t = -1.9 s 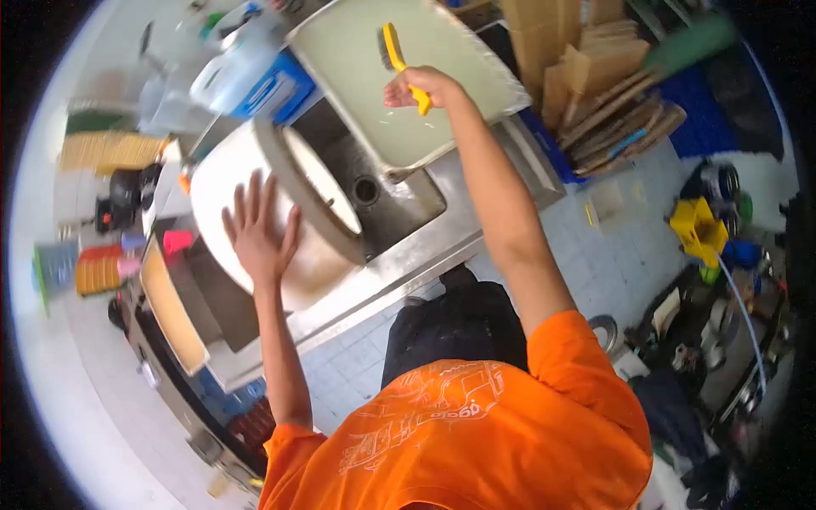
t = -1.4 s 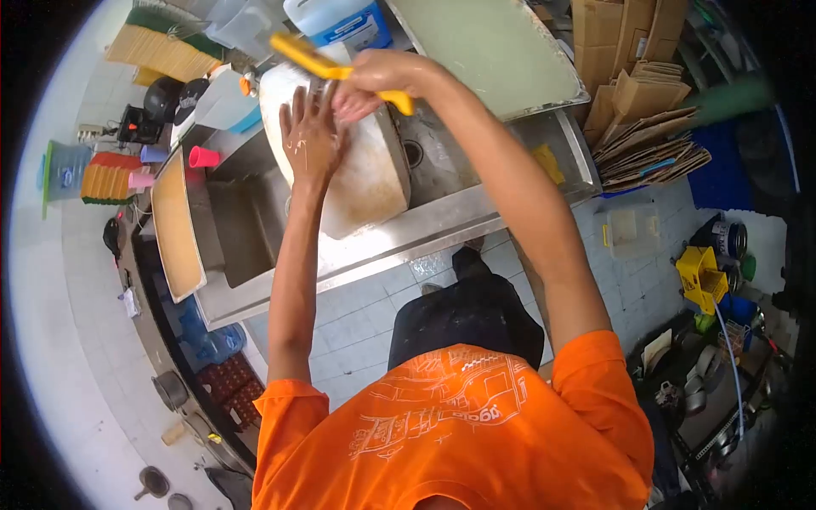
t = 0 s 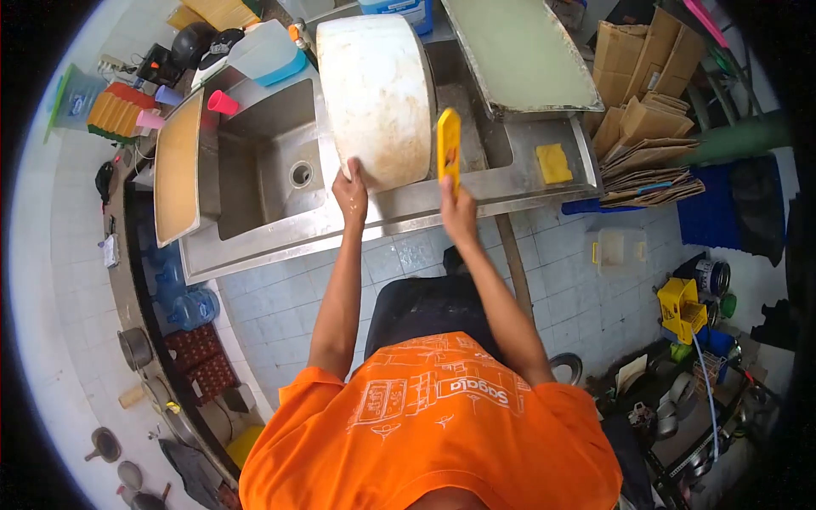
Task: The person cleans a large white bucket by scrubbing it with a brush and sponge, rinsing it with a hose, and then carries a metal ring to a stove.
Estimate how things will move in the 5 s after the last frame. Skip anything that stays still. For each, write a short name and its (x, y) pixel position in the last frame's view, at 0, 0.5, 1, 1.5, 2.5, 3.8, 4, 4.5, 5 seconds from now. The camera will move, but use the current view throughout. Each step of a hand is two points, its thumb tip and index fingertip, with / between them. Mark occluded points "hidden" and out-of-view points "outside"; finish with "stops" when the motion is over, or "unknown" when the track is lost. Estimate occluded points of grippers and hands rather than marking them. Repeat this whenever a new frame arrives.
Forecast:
large stained white bucket: (376, 102) (379, 93) (388, 98) (387, 96) (393, 95) (389, 92) stops
yellow wire brush: (449, 159) (403, 198) (422, 141) (417, 175) (392, 113) (395, 128) (403, 122) (389, 141) (443, 82)
left hand: (358, 153)/(351, 156) (329, 109)/(345, 130) (333, 108)/(350, 141) (333, 109)/(345, 145) (324, 115)/(349, 124) (308, 145)/(347, 135) (307, 143)/(343, 133) (310, 143)/(350, 131) (351, 143)/(355, 136)
right hand: (439, 177)/(441, 186) (401, 202)/(406, 213) (410, 170)/(401, 192) (412, 182)/(405, 200) (391, 134)/(390, 155) (398, 134)/(426, 170) (403, 123)/(424, 161) (398, 132)/(429, 162) (445, 115)/(464, 108)

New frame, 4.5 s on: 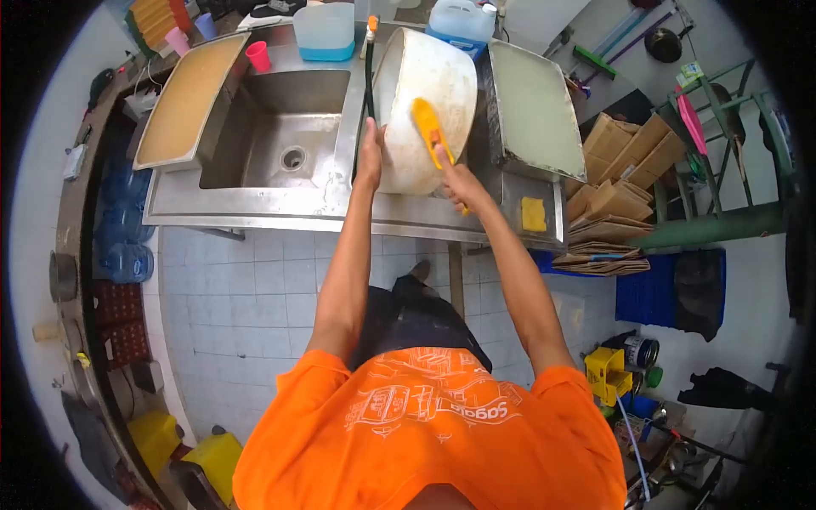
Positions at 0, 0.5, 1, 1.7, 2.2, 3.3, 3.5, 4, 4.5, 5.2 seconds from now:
yellow wire brush: (436, 145) (498, 118) (456, 158) (464, 144) (431, 208) (379, 207) (406, 156) (405, 205) (423, 168) (445, 147)
left hand: (368, 118)/(394, 127) (400, 134)/(399, 132) (401, 136)/(402, 133) (402, 137)/(403, 133) (399, 135)/(403, 132) (311, 234)/(318, 228) (308, 264)/(312, 259) (313, 263)/(321, 260) (307, 291)/(314, 289) (326, 267)/(333, 266)
right hand: (449, 140)/(460, 174) (491, 141)/(503, 142) (443, 182)/(463, 157) (445, 170)/(468, 150) (421, 215)/(444, 196) (403, 224)/(391, 196) (411, 185)/(412, 152) (430, 210)/(438, 208) (431, 193)/(439, 191) (444, 182)/(453, 180)

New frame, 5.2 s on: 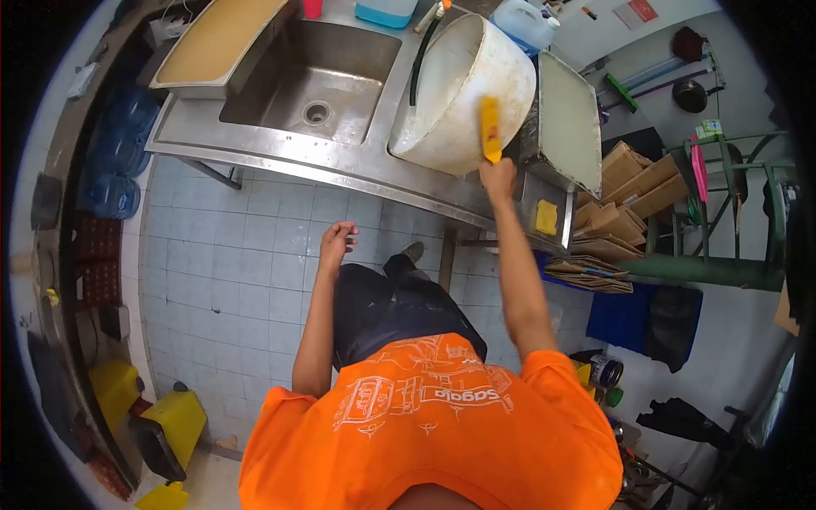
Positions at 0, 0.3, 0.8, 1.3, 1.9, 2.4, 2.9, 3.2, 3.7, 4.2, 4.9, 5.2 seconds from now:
yellow wire brush: (491, 135) (519, 125) (519, 232) (574, 179) (561, 127) (531, 81) (521, 131) (519, 120) (532, 108) (497, 144) (487, 134) (487, 133)
left hand: (349, 226)/(354, 226) (371, 211)/(374, 213) (449, 127)/(441, 126) (468, 47)/(455, 68) (482, 32)/(467, 49) (444, 117)/(432, 132) (480, 62)/(462, 80) (476, 71)/(466, 75) (465, 102)/(455, 105) (464, 96)/(459, 101) (447, 89)/(446, 112) (444, 89)/(445, 112)
right hand: (484, 167)/(490, 167) (494, 155)/(497, 164) (501, 248)/(498, 259) (564, 190)/(562, 196) (559, 133)/(557, 147) (528, 98)/(521, 110) (509, 147)/(500, 156) (504, 138)/(495, 149) (520, 120)/(510, 147) (502, 141)/(494, 158) (497, 136)/(490, 153) (495, 138)/(491, 149)

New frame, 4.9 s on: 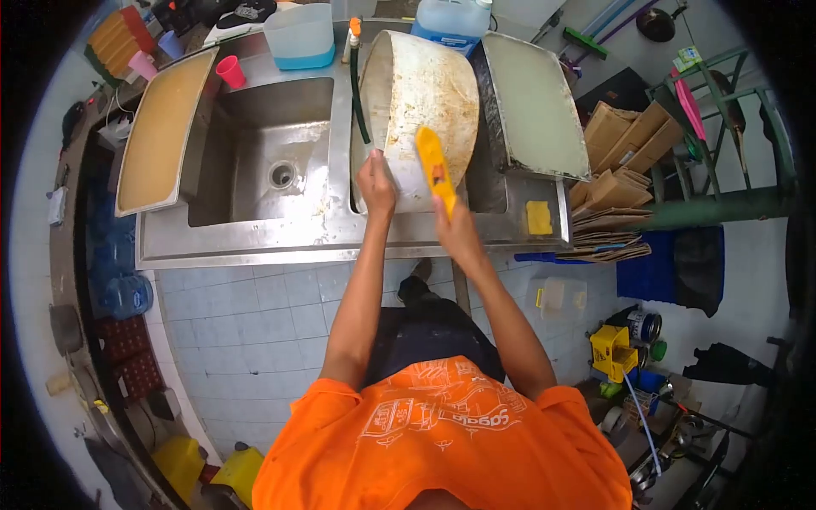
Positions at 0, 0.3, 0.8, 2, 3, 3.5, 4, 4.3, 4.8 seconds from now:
large stained white bucket: (418, 117) (419, 118) (422, 123) (417, 120) (420, 120) (436, 112) (442, 108) (442, 104) (436, 109)
yellow wire brush: (439, 176) (438, 176) (457, 152) (416, 146) (428, 147) (548, 132) (503, 63) (535, 92) (512, 60)
left hand: (374, 148)/(386, 170) (373, 147)/(385, 169) (377, 153)/(389, 173) (362, 187)/(373, 190) (383, 194)/(377, 199) (401, 167)/(378, 148) (460, 94)/(462, 67) (444, 79)/(445, 58) (457, 74)/(453, 52)
right hand: (447, 179)/(449, 192) (445, 183)/(449, 188) (454, 177)/(452, 186) (433, 164)/(447, 169) (450, 145)/(465, 157) (544, 144)/(544, 149) (504, 82)/(487, 80) (526, 109)/(523, 112) (510, 74)/(494, 71)

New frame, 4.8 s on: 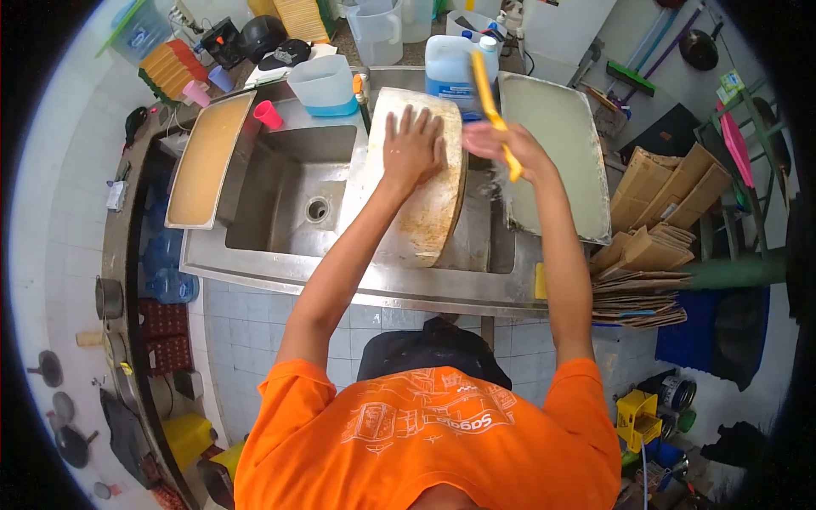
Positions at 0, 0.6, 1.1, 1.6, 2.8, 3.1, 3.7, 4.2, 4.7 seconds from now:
large stained white bucket: (413, 175) (412, 174) (408, 187) (405, 188) (384, 192) (388, 193) (396, 192) (396, 195) (404, 193)
yellow wire brush: (493, 115) (554, 172) (444, 131) (416, 250) (436, 232) (435, 242) (413, 261) (442, 254) (403, 275)
left hand: (434, 137)/(432, 112) (379, 121)/(373, 108) (396, 167)/(390, 141) (368, 226)/(374, 231) (360, 228)/(373, 235) (362, 228)/(373, 239) (360, 227)/(368, 243) (362, 231)/(372, 240) (365, 229)/(375, 229)
right hand: (489, 132)/(475, 129) (543, 182)/(533, 178) (446, 169)/(457, 154) (411, 272)/(437, 254) (408, 247)/(436, 227) (409, 250)/(437, 231) (398, 265)/(430, 254) (414, 258)/(448, 250) (401, 265)/(436, 262)

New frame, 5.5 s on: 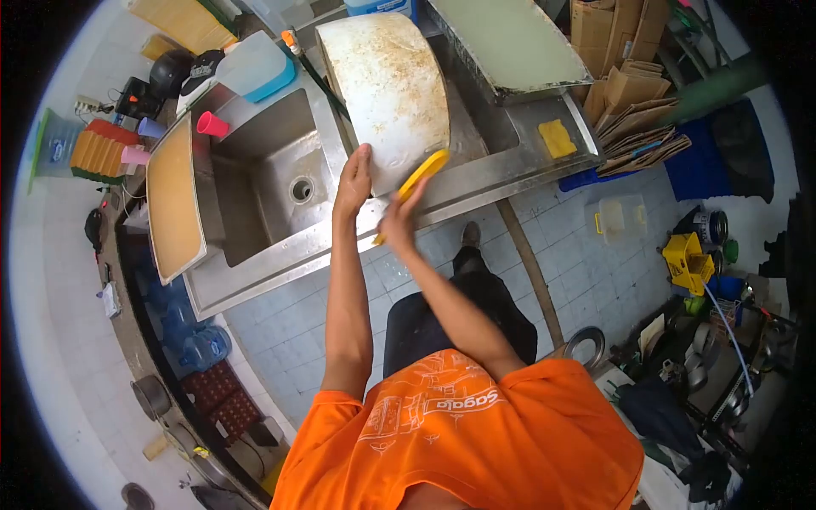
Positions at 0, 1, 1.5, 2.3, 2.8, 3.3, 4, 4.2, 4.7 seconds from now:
large stained white bucket: (385, 102) (384, 101) (386, 94) (388, 84) (378, 81) (382, 83) (383, 81) (395, 63) (390, 72)
yellow wire brush: (412, 189) (397, 186) (460, 152) (466, 187) (459, 122) (472, 185) (490, 31) (432, 11) (533, 53)
left hand: (364, 146)/(373, 149) (363, 148)/(373, 155) (362, 151)/(371, 163) (357, 152)/(367, 171) (355, 152)/(369, 171) (354, 151)/(368, 169) (357, 148)/(371, 160) (382, 85)/(366, 66) (362, 39)/(352, 26)
right hand: (399, 188)/(434, 176) (393, 178)/(429, 158) (461, 151)/(468, 140) (457, 160)/(447, 188) (459, 123)/(449, 139) (462, 165)/(464, 191) (477, 34)/(465, 37) (425, 19)/(408, 25) (518, 50)/(516, 55)

